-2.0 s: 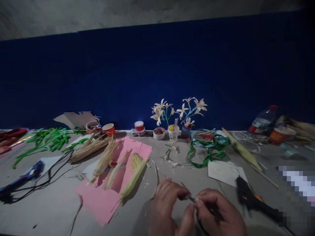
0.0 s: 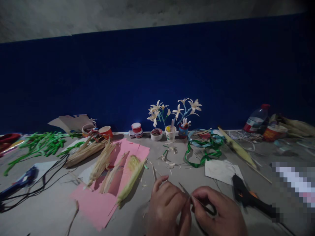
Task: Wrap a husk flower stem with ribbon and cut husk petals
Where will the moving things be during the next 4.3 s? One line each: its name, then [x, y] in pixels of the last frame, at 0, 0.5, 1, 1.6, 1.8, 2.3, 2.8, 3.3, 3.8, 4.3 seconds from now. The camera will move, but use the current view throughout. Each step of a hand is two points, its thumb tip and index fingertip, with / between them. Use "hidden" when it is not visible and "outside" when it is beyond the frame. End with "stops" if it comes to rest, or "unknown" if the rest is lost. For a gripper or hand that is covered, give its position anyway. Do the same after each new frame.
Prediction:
small pale corn husk petal: hidden hidden hidden hidden [189, 201] [188, 208] [189, 203] [191, 208] [193, 212] [193, 213]
left hand: [181, 201]/[188, 209] [180, 203]/[186, 210] [178, 204]/[185, 212] [177, 204]/[182, 211] [178, 204]/[185, 213] [183, 200]/[179, 214] [186, 207]/[185, 211] [188, 209]/[185, 216] [190, 210]/[186, 217] [192, 214]/[186, 218]
right hand: [196, 198]/[194, 205] [200, 201]/[193, 198] [205, 193]/[201, 192] [204, 197]/[200, 196] [193, 200]/[192, 211] [198, 211]/[186, 197] [188, 192]/[193, 205] [191, 201]/[194, 208] [190, 208]/[196, 211] [189, 208]/[196, 212]

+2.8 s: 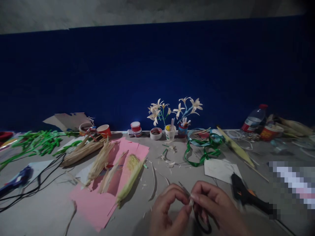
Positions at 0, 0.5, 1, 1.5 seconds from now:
small pale corn husk petal: [191, 203] [193, 207] [194, 212] [195, 212]
left hand: [188, 207]/[186, 211] [190, 208]/[187, 215] [192, 209]/[188, 216] [194, 213]/[188, 217]
right hand: [190, 191]/[194, 205] [193, 201]/[196, 207] [191, 208]/[197, 210] [191, 207]/[197, 211]

